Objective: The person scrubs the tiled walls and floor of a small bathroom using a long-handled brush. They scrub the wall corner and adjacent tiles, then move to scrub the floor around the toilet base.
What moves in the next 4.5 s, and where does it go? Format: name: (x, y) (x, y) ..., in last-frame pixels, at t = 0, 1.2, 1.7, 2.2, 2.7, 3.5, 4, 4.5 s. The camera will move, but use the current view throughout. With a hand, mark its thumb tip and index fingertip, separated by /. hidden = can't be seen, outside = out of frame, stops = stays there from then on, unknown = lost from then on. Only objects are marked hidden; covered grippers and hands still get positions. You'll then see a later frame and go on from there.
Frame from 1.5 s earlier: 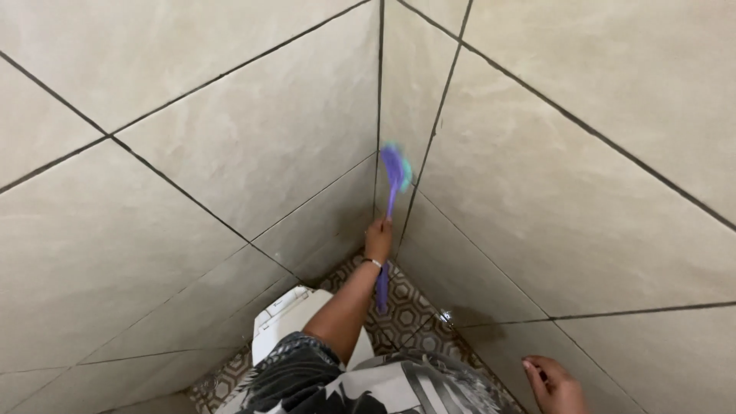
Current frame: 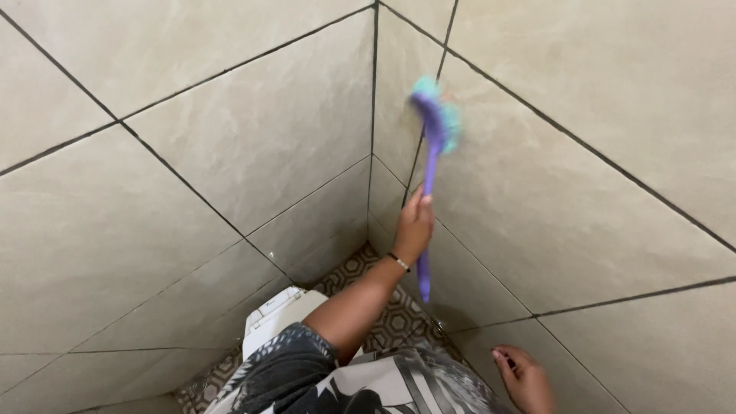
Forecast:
purple long-handled brush with turquoise bristles: (434, 155) outside (655, 411) outside outside outside (525, 294) (732, 396)
left hand: (427, 198)/(430, 178) outside (514, 392)/(510, 388) (465, 350)/(463, 360) (451, 314)/(426, 325) (382, 314)/(376, 310) (504, 384)/(503, 361) outside/(698, 413)
right hand: (496, 354)/(494, 352) outside outside outside outside outside (532, 386)/(534, 395) outside

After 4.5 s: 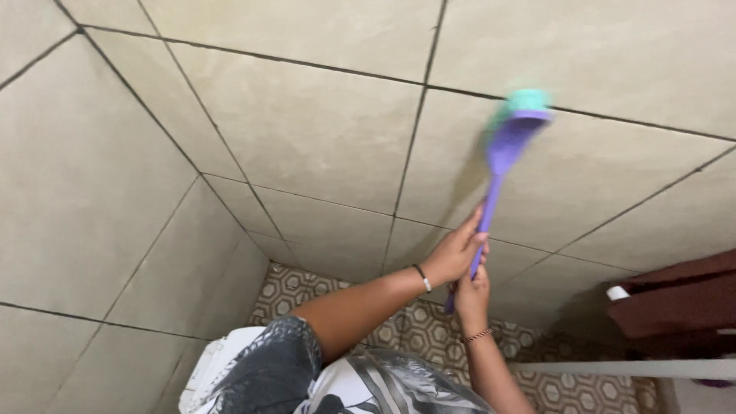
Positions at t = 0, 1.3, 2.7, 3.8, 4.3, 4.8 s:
purple long-handled brush with turquoise bristles: (497, 179) (467, 169) (367, 213) (347, 204) (380, 225) (421, 235)
left hand: (484, 233)/(485, 202) (487, 226)/(474, 203) (390, 248)/(390, 247) (372, 230)/(367, 216) (407, 254)/(402, 243) (446, 264)/(439, 251)
right hand: (464, 263)/(460, 273) (485, 262)/(484, 255) (395, 279)/(395, 279) (385, 258)/(386, 265) (412, 282)/(410, 282) (450, 293)/(443, 293)

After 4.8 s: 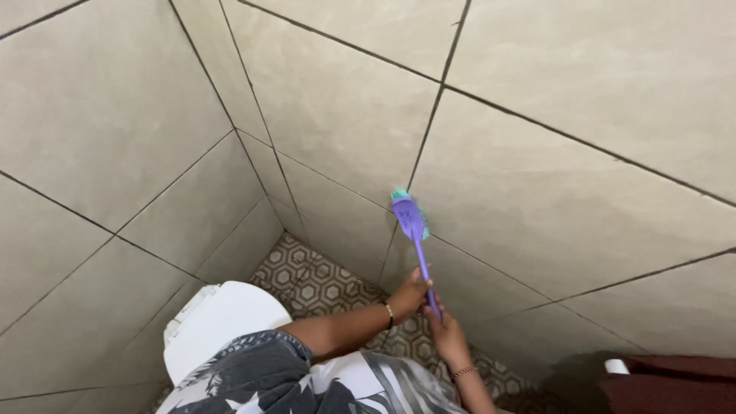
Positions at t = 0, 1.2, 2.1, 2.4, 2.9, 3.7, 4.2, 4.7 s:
purple long-handled brush with turquoise bristles: (417, 243) (559, 284) (393, 229) (415, 223) (588, 245) (481, 224) (526, 241) (495, 227)
left hand: (432, 278)/(431, 264) (514, 316)/(536, 291) (415, 254)/(412, 258) (443, 252)/(440, 255) (568, 297)/(568, 252) (476, 267)/(479, 247) (498, 283)/(500, 258) (491, 276)/(496, 266)
right hand: (428, 308)/(424, 306) (487, 318)/(464, 332) (416, 282)/(426, 282) (447, 284)/(454, 280) (517, 306)/(500, 317) (449, 285)/(443, 288) (465, 301)/(454, 307) (483, 301)/(470, 316)

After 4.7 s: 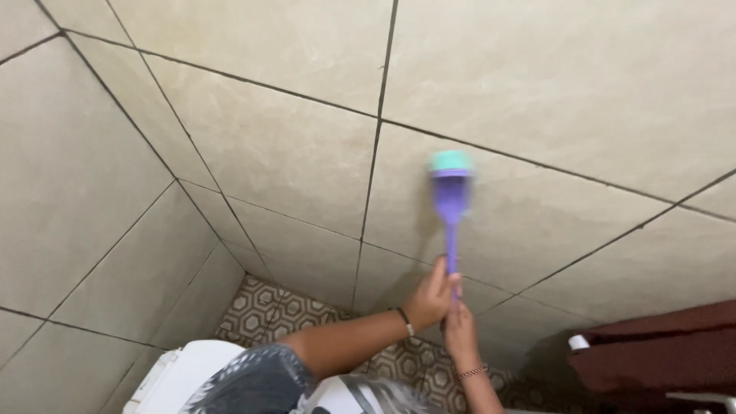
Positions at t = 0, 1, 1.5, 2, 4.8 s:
purple long-handled brush with turquoise bristles: (451, 228) (584, 250) (510, 223) (362, 173) (422, 246)
left hand: (456, 275)/(459, 264) (419, 212)/(399, 177) (361, 228)/(350, 201) (284, 235)/(286, 236) unknown
right hand: (454, 300)/(444, 317) (554, 331)/(547, 338) (507, 306)/(504, 317) (395, 252)/(406, 253) (432, 311)/(440, 325)

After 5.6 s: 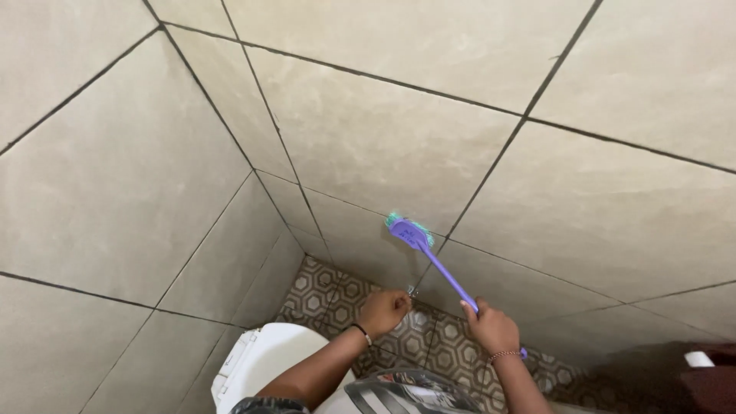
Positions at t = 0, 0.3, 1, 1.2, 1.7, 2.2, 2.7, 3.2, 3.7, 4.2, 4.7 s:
purple long-handled brush with turquoise bristles: (428, 252) (432, 232) (604, 239) (600, 234) (445, 198) (405, 222) (594, 214) (548, 226) (373, 155) (346, 220) (386, 179)
left hand: (408, 304)/(409, 311) (405, 281)/(410, 281) (581, 298)/(578, 280) (585, 282)/(590, 281) (476, 240)/(488, 233) (431, 245)/(444, 247) (547, 260)/(545, 244) (507, 255)/(513, 254) (386, 197)/(401, 201) (367, 239)/(381, 242) (416, 216)/(423, 216)
right hand: (464, 303)/(473, 312) (477, 289)/(493, 294) (536, 300)/(533, 292) (547, 305)/(545, 286) (490, 279)/(485, 270) (453, 283)/(450, 283) (489, 275)/(487, 257) (454, 277)/(451, 261) (397, 239)/(392, 234) (379, 273)/(387, 269) (427, 260)/(430, 258)

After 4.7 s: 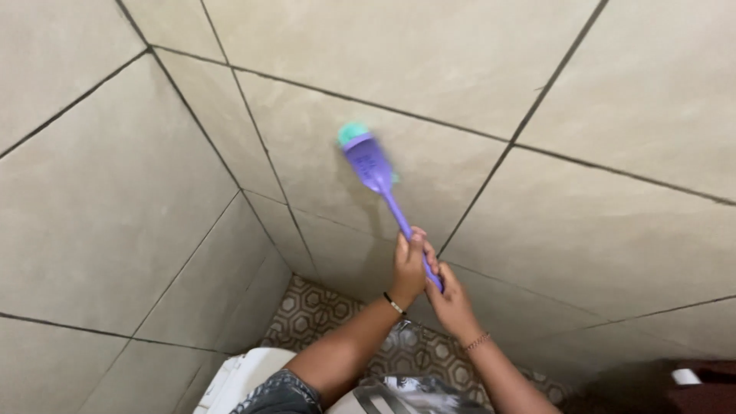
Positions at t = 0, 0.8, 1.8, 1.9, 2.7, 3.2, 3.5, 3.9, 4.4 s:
purple long-handled brush with turquoise bristles: (388, 195) (631, 267) (457, 253) (486, 243) (636, 256) (487, 263) (609, 245) (464, 224) (441, 252)
left hand: (419, 233)/(425, 233) (624, 317)/(609, 313) (496, 281)/(497, 286) (527, 286)/(526, 286) (648, 313)/(644, 306) (528, 292)/(529, 304) (621, 298)/(595, 294) (499, 265)/(498, 268) (466, 288)/(462, 290)
right hand: (430, 277)/(433, 275) (570, 340)/(564, 322) (507, 328)/(506, 320) (528, 332)/(526, 324) (605, 344)/(614, 323) (540, 340)/(537, 321) (557, 328)/(558, 318) (491, 311)/(494, 294) (455, 324)/(457, 305)

